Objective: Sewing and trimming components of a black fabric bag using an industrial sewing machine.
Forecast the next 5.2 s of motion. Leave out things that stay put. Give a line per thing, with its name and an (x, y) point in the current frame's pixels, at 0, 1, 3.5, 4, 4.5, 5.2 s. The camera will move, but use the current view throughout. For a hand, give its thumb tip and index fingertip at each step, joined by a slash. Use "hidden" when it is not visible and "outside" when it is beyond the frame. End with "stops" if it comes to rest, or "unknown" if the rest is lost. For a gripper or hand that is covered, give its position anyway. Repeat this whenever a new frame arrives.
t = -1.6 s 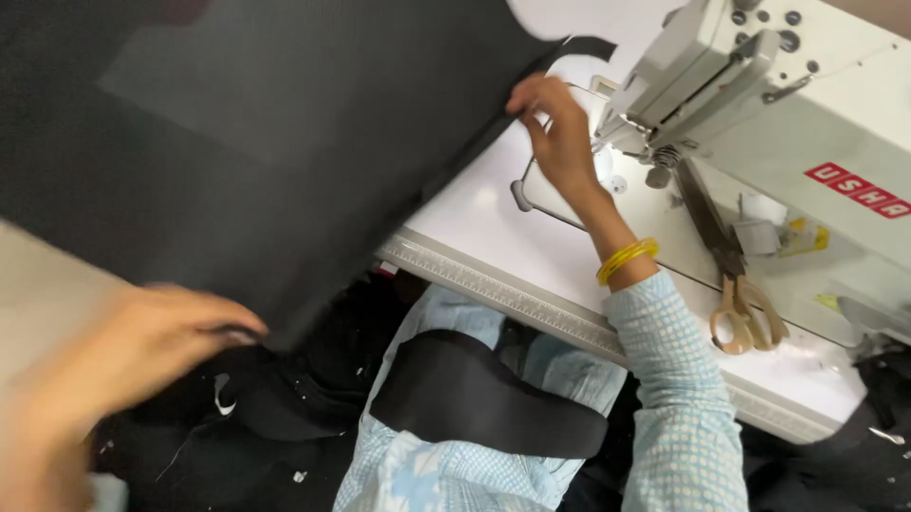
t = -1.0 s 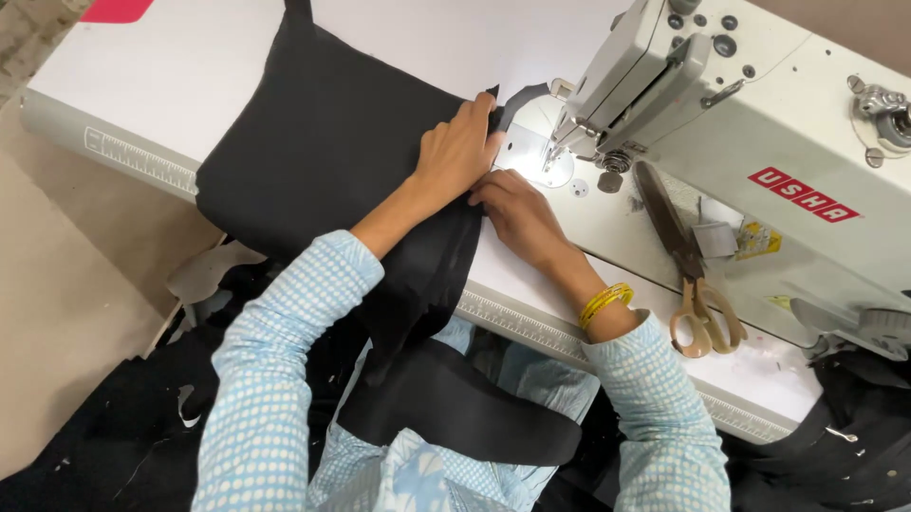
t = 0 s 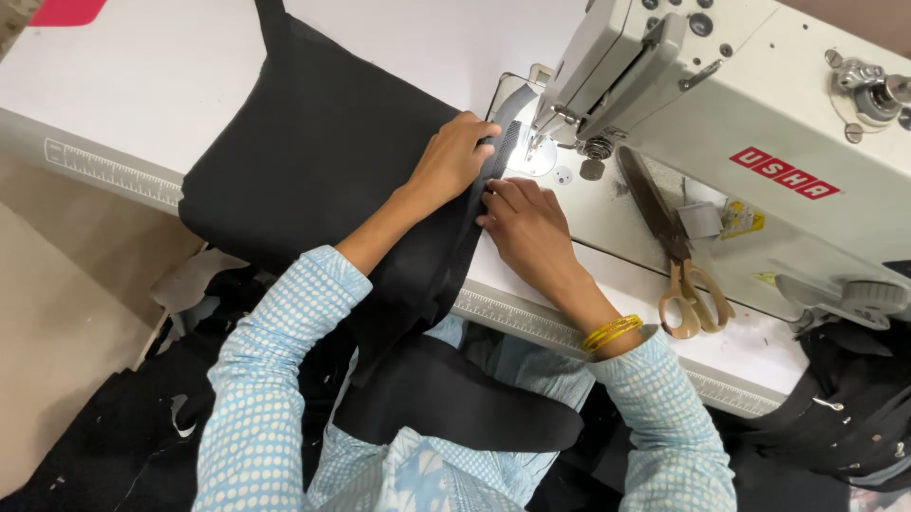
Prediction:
black fabric bag panel with strap and zipper: (339, 174) (352, 172) (371, 173) (368, 174) (372, 170) (390, 213)
brass-handled tailor scissors: (676, 252) (676, 252) (676, 252) (676, 252) (676, 252) (699, 273)
left hand: (488, 142)/(493, 125) (508, 162)/(513, 140) (531, 183)/(536, 144) (528, 178)/(531, 143) (526, 184)/(533, 149) (450, 320)/(464, 289)
right hand: (481, 222)/(487, 203) (482, 245)/(489, 215) unknown

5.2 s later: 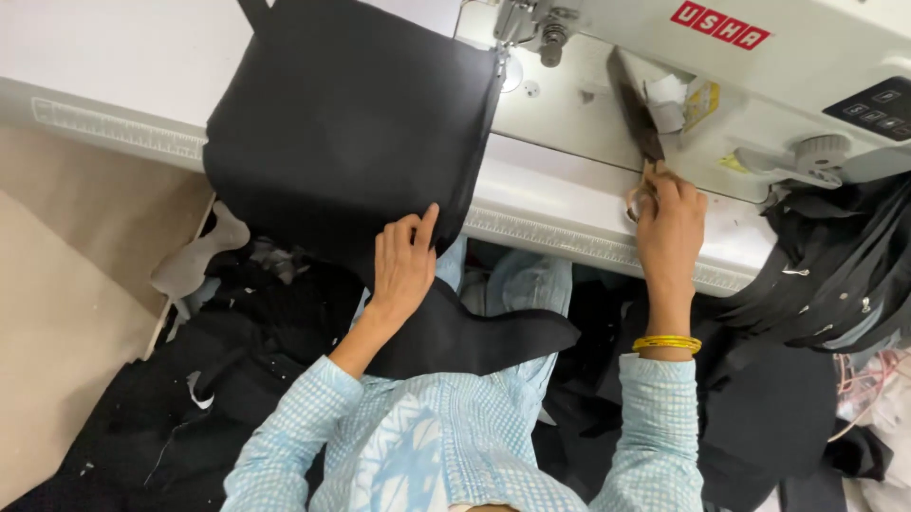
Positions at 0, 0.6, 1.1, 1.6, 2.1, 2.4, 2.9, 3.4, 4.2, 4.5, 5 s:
black fabric bag panel with strap and zipper: (353, 142) (317, 167) (318, 156) (314, 146) (319, 133) (317, 134) (325, 133) (329, 140) (321, 116) (328, 121) (327, 107)
brass-handled tailor scissors: (649, 151) (626, 151) stops
left hand: (427, 247)/(435, 208) (361, 235)/(375, 220) (422, 223)/(426, 202) (397, 184)/(390, 176) (406, 193)/(406, 185) (396, 198)/(407, 177) (415, 219)/(415, 202) (422, 230)/(411, 225) (477, 168)/(484, 149) (469, 128)/(470, 98) (454, 106)/(457, 39)
right hand: (637, 200)/(644, 176) (449, 220)/(444, 198) (401, 231)/(407, 229) (375, 244)/(381, 209) (350, 239)/(345, 219) (370, 267)/(375, 247) (388, 272)/(389, 249) (398, 286)/(395, 266) (460, 223)/(445, 199) (465, 215)/(446, 191) (470, 193)/(451, 170)

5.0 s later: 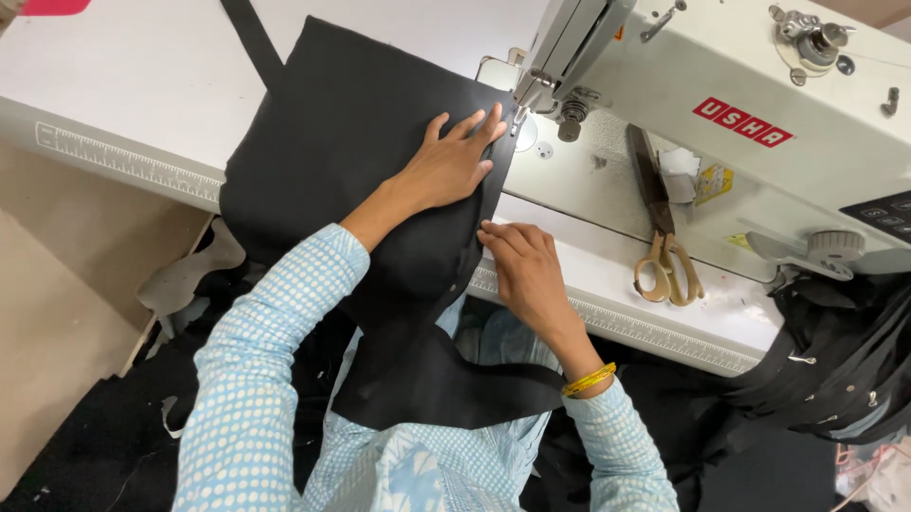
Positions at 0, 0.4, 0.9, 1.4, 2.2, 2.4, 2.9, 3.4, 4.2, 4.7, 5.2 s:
black fabric bag panel with strap and zipper: (364, 159) (371, 142) (384, 130) (371, 145) (360, 151) (357, 146) (358, 149) (366, 148) (362, 146) (368, 146) (374, 113)
left hand: (487, 164)/(497, 103) (501, 116)/(510, 57) (523, 92)/(533, 42) (470, 190)/(472, 141) (467, 185)/(471, 165) (469, 188)/(471, 167) (467, 199)/(474, 144) (463, 219)/(477, 163) (495, 204)/(514, 178) (479, 194)/(490, 160) (498, 141)/(505, 83)
right hand: (497, 256)/(481, 234) (516, 205)/(499, 184) (511, 203)/(507, 175) (465, 285)/(466, 248) (495, 193)/(441, 185) (477, 231)/(418, 209) (459, 253)/(398, 232) (462, 313)/(447, 299) (466, 258)/(465, 242) (489, 246)/(477, 224) (509, 188)/(498, 168)

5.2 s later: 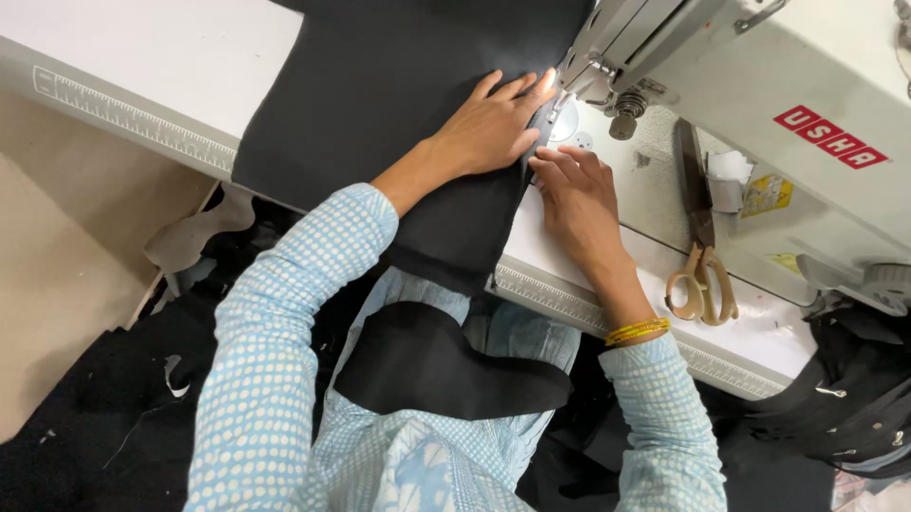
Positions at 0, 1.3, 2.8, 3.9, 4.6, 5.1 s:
black fabric bag panel with strap and zipper: (406, 92) (409, 121) (404, 122) (412, 91) (434, 44) (431, 42)
left hand: (532, 135)/(547, 73) (495, 220)/(503, 162) (533, 220)/(551, 202) (505, 209)/(517, 160) (532, 134)/(549, 80) (531, 126)/(550, 74)
right hand: (541, 186)/(532, 164) (505, 248)/(510, 238) (495, 283)/(492, 276) (491, 271)/(504, 236) (514, 200)/(536, 152) (509, 194)/(534, 145)

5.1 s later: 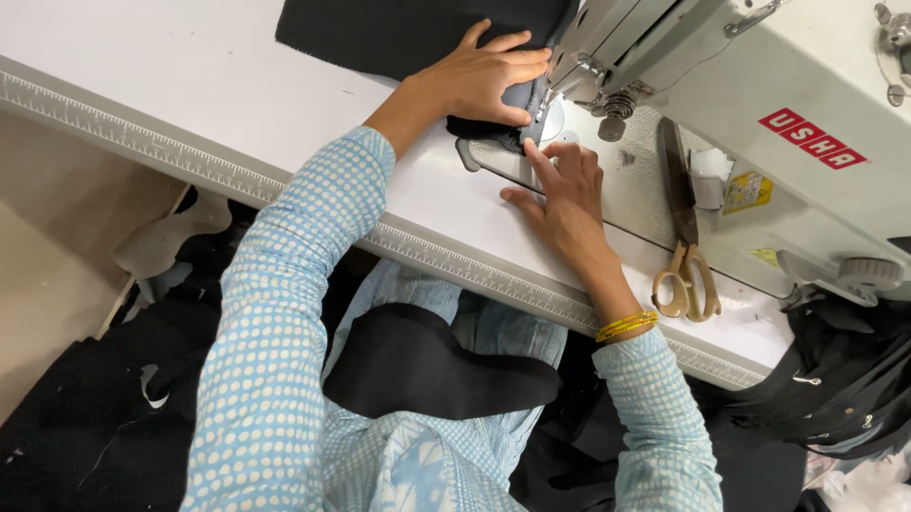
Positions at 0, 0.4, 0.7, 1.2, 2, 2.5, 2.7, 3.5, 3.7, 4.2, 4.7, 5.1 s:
black fabric bag panel with strap and zipper: (420, 36) (432, 28) (446, 19) (402, 25) (295, 69) (278, 75) (286, 84) (276, 73) (277, 72) (277, 75) stops
left hand: (522, 125)/(541, 71) (528, 116)/(551, 69) (533, 103)/(561, 82) (508, 98)/(527, 53) (485, 154)/(505, 120) (516, 149)/(519, 122) (522, 143)/(525, 114) (522, 140)/(533, 106) stops
right hand: (501, 196)/(526, 146) (492, 185)/(523, 134) (483, 157)/(524, 113) (494, 154)/(518, 120) (525, 145)/(538, 145) (548, 131)/(563, 129) (551, 125)/(569, 121) stops

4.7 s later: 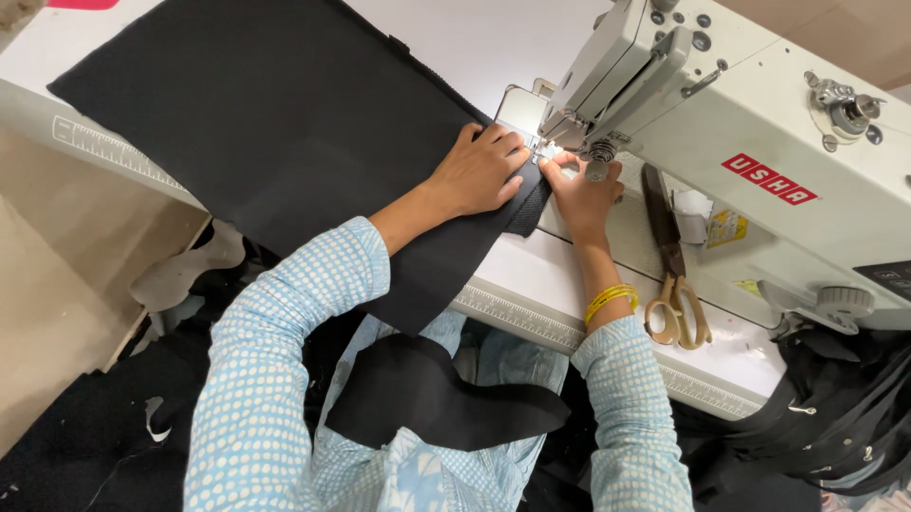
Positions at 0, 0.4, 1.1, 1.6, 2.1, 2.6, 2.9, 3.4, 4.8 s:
black fabric bag panel with strap and zipper: (299, 131) (299, 134) (299, 138) (295, 139) (318, 146) (382, 86) (391, 107) (411, 77) (422, 81)
left hand: (518, 184)/(524, 155) (519, 183)/(524, 155) (519, 183)/(524, 155) (533, 200)/(532, 161) (536, 191)/(550, 162) (510, 162)/(522, 152) (517, 177)/(523, 159) (481, 151)/(519, 156) (486, 132)/(525, 150)
right hand: (540, 166)/(559, 169) (542, 165)/(558, 170) (550, 165)/(564, 167) (551, 173)/(565, 152) (566, 163)/(568, 159) (556, 174)/(557, 168) (550, 180)/(562, 164) (548, 176)/(555, 173) (561, 182)/(569, 174)

